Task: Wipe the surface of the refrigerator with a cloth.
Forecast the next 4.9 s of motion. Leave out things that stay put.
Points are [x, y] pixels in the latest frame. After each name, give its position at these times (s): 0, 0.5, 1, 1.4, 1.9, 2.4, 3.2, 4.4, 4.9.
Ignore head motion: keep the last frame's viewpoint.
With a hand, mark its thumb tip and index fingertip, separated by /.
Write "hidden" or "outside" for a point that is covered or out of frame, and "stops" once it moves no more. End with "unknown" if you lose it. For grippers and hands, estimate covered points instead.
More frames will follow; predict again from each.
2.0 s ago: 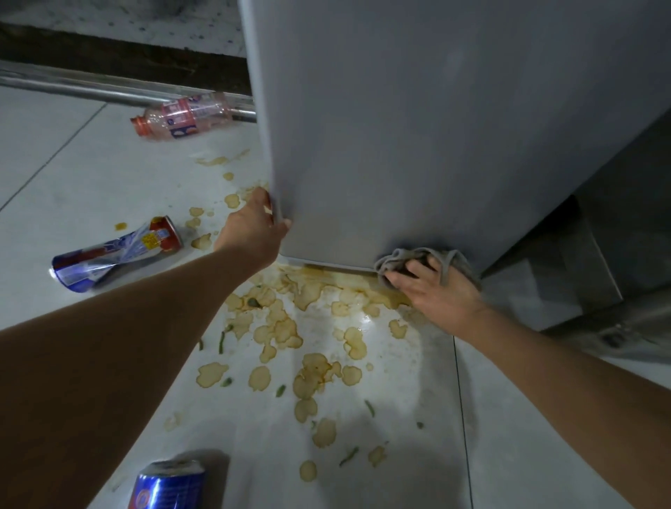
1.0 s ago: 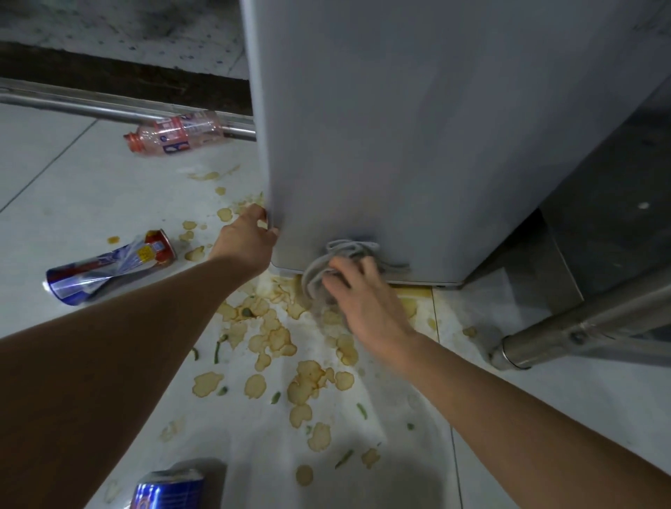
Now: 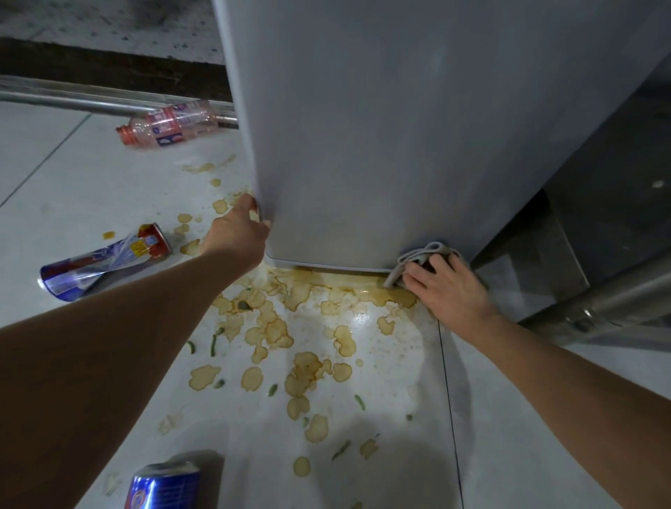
gray-brown cloth: [423, 262] [466, 265] [438, 276] [432, 278] [483, 197] [597, 30] outside hidden hidden
left hand: [264, 217]/[261, 214] [274, 225]/[249, 218] [408, 206]/[440, 182] [419, 180]/[454, 167] [442, 180]/[470, 161] outside unknown
right hand: [432, 295]/[408, 269] [460, 293]/[460, 274] [466, 278]/[482, 253] [471, 261]/[478, 246] [544, 169]/[566, 144] outside unknown

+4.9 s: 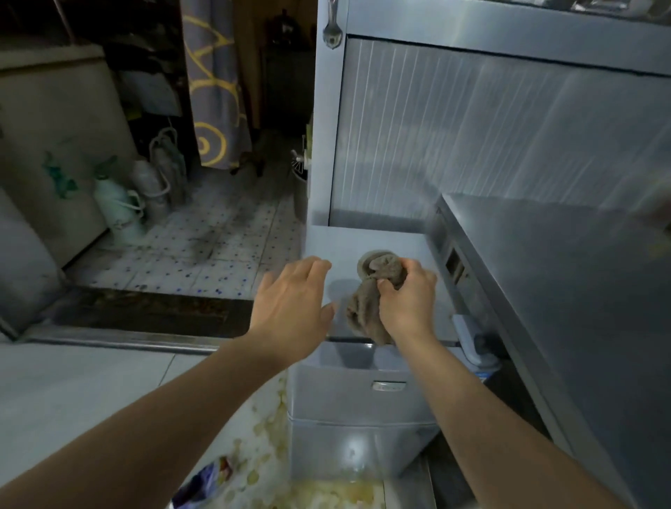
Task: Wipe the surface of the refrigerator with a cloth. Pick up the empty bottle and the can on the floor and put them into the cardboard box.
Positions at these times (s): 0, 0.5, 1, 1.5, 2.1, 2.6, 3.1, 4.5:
gray-brown cloth: [374, 294] [359, 306] [367, 309] stops
clear plastic bottle with pink label: [223, 369] [223, 369] [223, 369] [223, 369] [223, 369] [223, 369] [223, 369] [223, 395]
crushed blue and silver beer can: [201, 484] [201, 484] [201, 484] [201, 484] [201, 484] [201, 484] [201, 484] [213, 476]
left hand: [337, 296]/[330, 255] [292, 318]/[282, 282] [127, 425]/[149, 347] outside/[36, 432] outside/[6, 317] [88, 302]/[110, 286] [174, 315]/[188, 302] [206, 406]/[228, 380]
right hand: [383, 276]/[393, 259] [335, 319]/[367, 285] [277, 436]/[335, 381] [181, 499]/[262, 432] [33, 392]/[116, 382] [108, 346]/[158, 353] [178, 343]/[205, 354] [194, 463]/[211, 485]

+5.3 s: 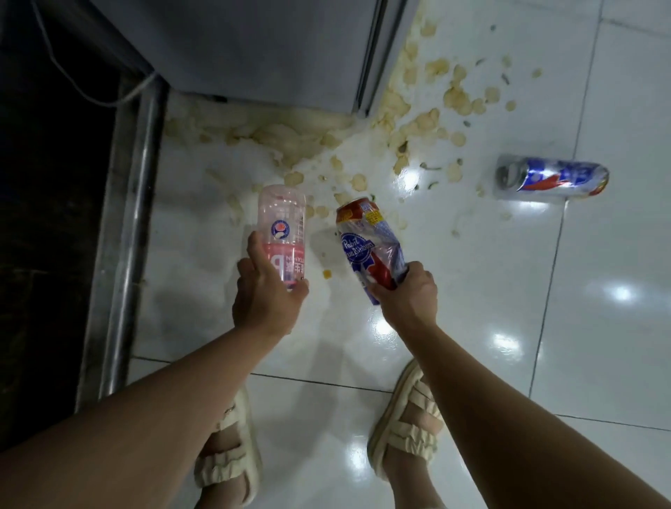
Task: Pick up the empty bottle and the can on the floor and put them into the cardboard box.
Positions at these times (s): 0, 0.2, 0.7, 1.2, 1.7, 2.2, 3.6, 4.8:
clear plastic bottle with pink label: [282, 241] [264, 229] hidden hidden hidden hidden hidden hidden
crushed blue and silver beer can: [371, 250] [381, 237] hidden hidden hidden hidden hidden hidden
left hand: [304, 280]/[255, 230] [288, 276]/[229, 208] unknown
right hand: [366, 273]/[397, 273] [378, 270]/[416, 266] unknown

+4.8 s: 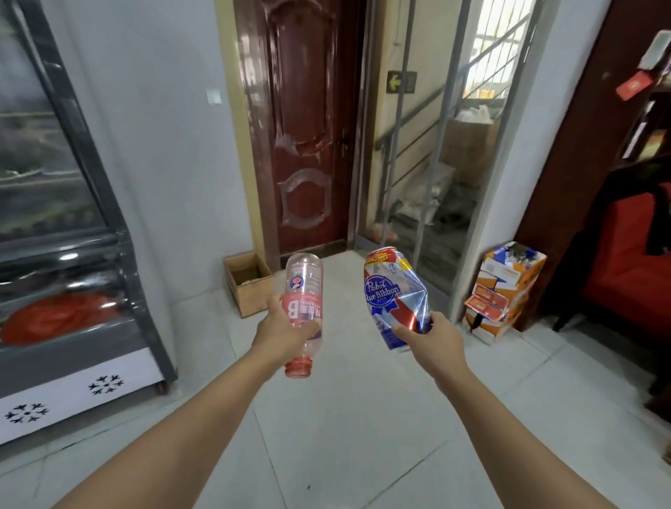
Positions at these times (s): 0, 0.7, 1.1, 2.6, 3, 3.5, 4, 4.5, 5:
clear plastic bottle with pink label: [303, 312] [362, 215] [352, 196] [264, 186] [255, 202] [255, 224] [249, 266] [252, 287] [253, 285]
crushed blue and silver beer can: [396, 297] [414, 200] [390, 180] [271, 174] [253, 191] [247, 220] [244, 261] [249, 281] [253, 278]
left hand: [322, 320]/[287, 293] [377, 213]/[353, 206] [365, 192]/[345, 190] [271, 185]/[257, 189] [258, 198]/[248, 205] [257, 220]/[252, 229] [250, 262]/[247, 272] [252, 283]/[251, 294] [253, 275]/[250, 285]
right hand: [388, 318]/[412, 316] [412, 208]/[423, 210] [392, 187]/[398, 187] [277, 176]/[278, 176] [259, 192]/[260, 192] [252, 218]/[252, 220] [248, 258]/[245, 258] [252, 279]/[245, 278] [254, 270]/[249, 271]

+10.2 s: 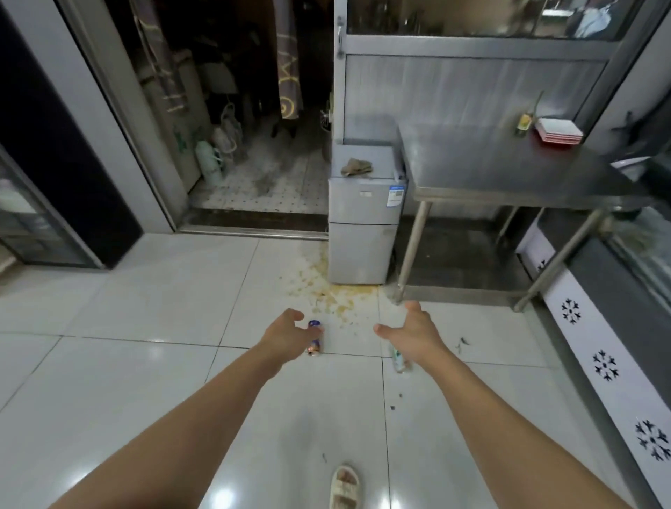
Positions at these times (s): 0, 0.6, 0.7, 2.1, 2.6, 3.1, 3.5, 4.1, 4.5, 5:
intact blue beer can: [313, 336] [313, 336] [313, 336] [316, 333] [364, 333] [378, 342] [370, 326] [378, 269] [405, 257] [474, 356]
green and white can: [398, 360] [398, 360] [398, 360] [398, 360] [398, 360] [400, 353] [395, 346] [411, 290] [432, 288] [501, 440]
left hand: [322, 324]/[304, 315] [309, 258]/[298, 260] [309, 258]/[299, 260] [322, 342]/[312, 332] [365, 344]/[357, 329] [376, 353]/[372, 337] [370, 337]/[364, 321] [376, 281]/[372, 262] [402, 268]/[404, 246] [461, 377]/[483, 335]
right hand: [373, 321]/[405, 299] [336, 259]/[356, 253] [333, 262]/[351, 257] [343, 337]/[354, 334] [386, 345]/[399, 343] [393, 357]/[407, 356] [387, 345]/[402, 349] [398, 286]/[417, 296] [415, 281]/[438, 297] [465, 415]/[502, 470]

